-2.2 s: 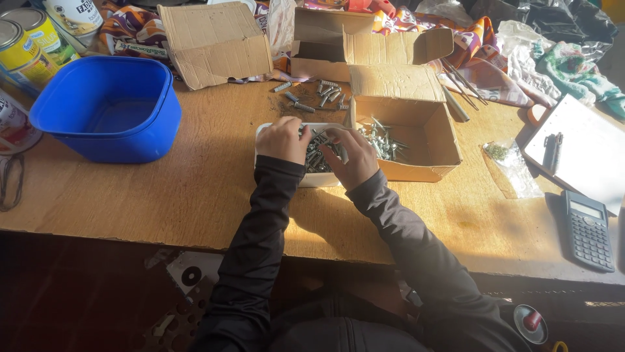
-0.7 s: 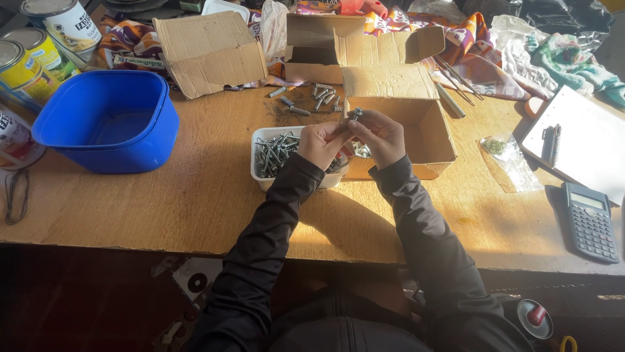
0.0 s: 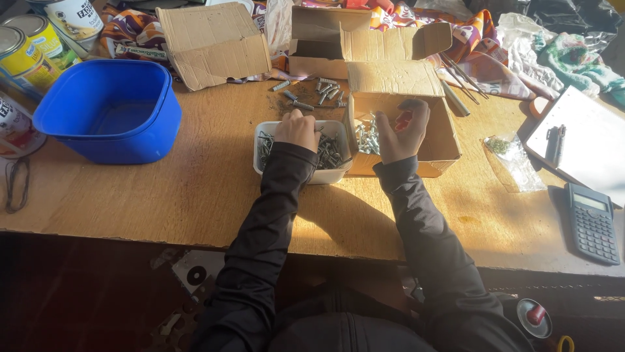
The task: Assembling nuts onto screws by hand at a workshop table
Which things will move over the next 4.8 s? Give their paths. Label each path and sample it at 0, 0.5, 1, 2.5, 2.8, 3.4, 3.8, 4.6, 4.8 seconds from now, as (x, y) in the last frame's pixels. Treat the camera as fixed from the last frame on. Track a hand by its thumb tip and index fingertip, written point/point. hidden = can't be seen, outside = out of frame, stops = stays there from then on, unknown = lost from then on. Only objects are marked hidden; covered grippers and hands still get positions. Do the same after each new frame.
silver screw: hidden (322, 103) (360, 111) (362, 109) (376, 111) hidden hidden hidden hidden
left hand: (318, 134)/(312, 130) (327, 117)/(322, 117) (359, 122)/(355, 115) (370, 132)/(361, 134) (332, 129)/(327, 120) (326, 122)/(322, 122) (352, 116)/(348, 112) (363, 131)/(358, 126) (364, 132)/(361, 128)
right hand: (382, 115)/(398, 110) (355, 120)/(361, 118) (364, 110)/(357, 103) (360, 109)/(356, 108) (373, 107)/(381, 99) (368, 113)/(372, 106) (356, 111)/(352, 109) (357, 110)/(358, 105) (360, 107)/(357, 103)

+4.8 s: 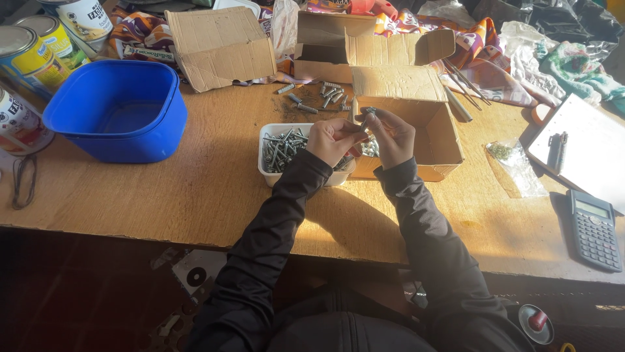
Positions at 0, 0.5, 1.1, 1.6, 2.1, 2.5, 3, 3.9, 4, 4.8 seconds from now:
silver screw: (367, 114) (353, 106) (379, 125) hidden hidden hidden hidden hidden hidden hidden
silver screw: hidden hidden hidden (335, 110) (361, 114) (366, 115) (393, 106) hidden hidden hidden
silver screw: hidden hidden hidden hidden hidden hidden hidden (330, 114) (344, 110) (362, 115)
left hand: (367, 136)/(364, 132) (357, 123)/(352, 121) (326, 134)/(319, 137) (329, 109)/(324, 109) (365, 134)/(360, 127) (366, 137)/(361, 131) (345, 132)/(343, 126) (334, 115)/(332, 115) (339, 116)/(335, 114) (365, 138)/(360, 136)
right hand: (364, 112)/(361, 108) (353, 117)/(353, 113) (375, 123)/(385, 126) (357, 124)/(364, 126) (359, 117)/(357, 111) (359, 116)/(360, 113) (385, 105)/(392, 104) (369, 114)/(365, 117) (358, 117)/(352, 119) (361, 117)/(360, 113)

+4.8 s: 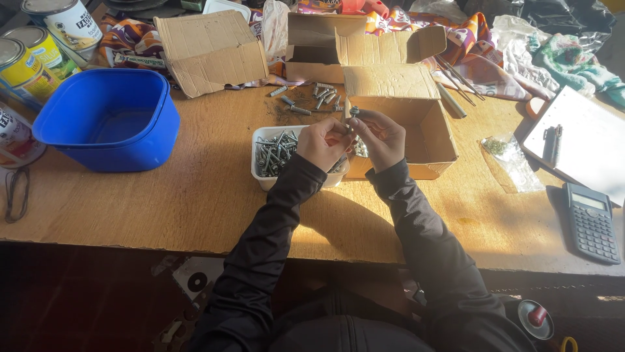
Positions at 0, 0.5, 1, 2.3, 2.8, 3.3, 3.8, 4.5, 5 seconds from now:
silver screw: (353, 114) (355, 116) (375, 125) hidden hidden hidden hidden hidden hidden
left hand: (358, 137)/(352, 135) (360, 140)/(357, 138) (320, 141)/(315, 136) (352, 131)/(348, 124) (359, 133)/(356, 131) (362, 136)/(362, 133) (356, 133)/(352, 126) (322, 126)/(319, 124) (315, 121)/(311, 123)
right hand: (352, 117)/(351, 112) (356, 114)/(350, 111) (365, 125)/(381, 100) (354, 116)/(349, 112) (356, 116)/(353, 111) (355, 115)/(350, 109) (360, 113)/(357, 107) (356, 126)/(360, 116) (347, 129)/(351, 123)

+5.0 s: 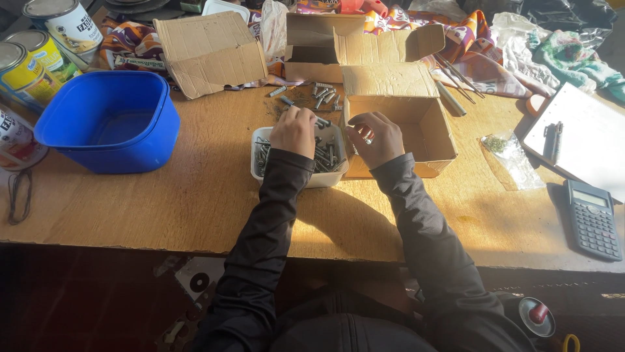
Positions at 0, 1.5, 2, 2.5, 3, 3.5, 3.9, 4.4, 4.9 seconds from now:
silver screw: (321, 122) (360, 113) (356, 112) (361, 113) (361, 113) (364, 106) hidden hidden hidden
left hand: (315, 120)/(311, 122) (360, 133)/(364, 129) (359, 131)/(365, 127) (361, 132)/(366, 128) (361, 131)/(365, 128) (345, 124)/(344, 118) (331, 144)/(325, 141) (330, 143)/(325, 144) (346, 120)/(345, 112)
right hand: (347, 128)/(351, 122) (354, 114)/(354, 112) (351, 117)/(351, 110) (354, 116)/(351, 114) (356, 116)/(351, 113) (357, 119)/(359, 117) (364, 123)/(375, 125) (349, 128)/(358, 130) (348, 122)/(348, 120)

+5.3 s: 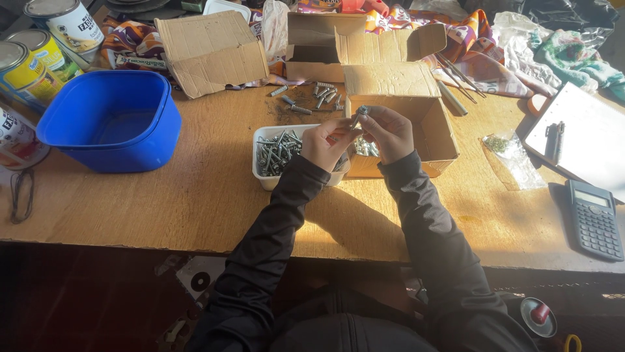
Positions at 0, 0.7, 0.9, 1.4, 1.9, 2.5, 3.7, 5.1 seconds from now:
silver screw: (360, 114) (361, 116) (380, 114) hidden hidden hidden hidden hidden
silver screw: hidden hidden hidden hidden (355, 110) (361, 112) (376, 110) hidden
left hand: (361, 131)/(354, 122) (362, 131)/(363, 128) (336, 116)/(333, 114) (327, 143)/(326, 140) (344, 117)/(341, 112) (357, 132)/(355, 125) (326, 121)/(320, 116) (319, 132)/(320, 130)
right hand: (358, 115)/(357, 113) (361, 108)/(355, 110) (375, 103)/(375, 107) (366, 113)/(380, 112) (356, 116)/(355, 112) (357, 114)/(356, 109) (365, 113)/(370, 106) (364, 120)/(364, 114)

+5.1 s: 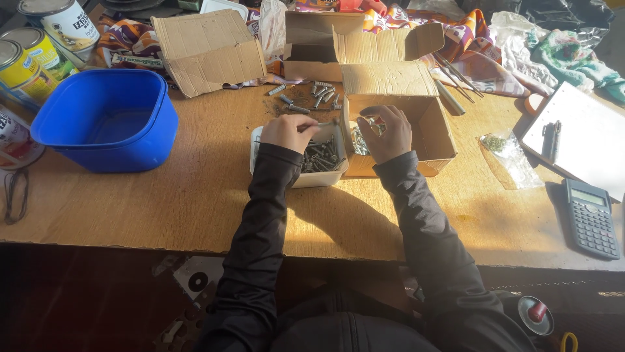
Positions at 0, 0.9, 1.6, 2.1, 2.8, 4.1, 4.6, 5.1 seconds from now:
silver screw: (327, 123) (353, 111) (356, 112) (356, 110) (371, 122) hidden hidden hidden
left hand: (316, 131)/(318, 130) (360, 131)/(357, 128) (362, 133)/(356, 129) (355, 134)/(350, 127) (327, 144)/(323, 147) (348, 123)/(339, 114) (359, 131)/(359, 127) (358, 132)/(361, 128)
right hand: (362, 119)/(362, 113) (352, 115)/(350, 110) (347, 114)/(346, 112) (346, 116)/(348, 118) (368, 128)/(375, 116) (351, 114)/(350, 114) (351, 115)/(351, 110) (355, 110)/(352, 108)

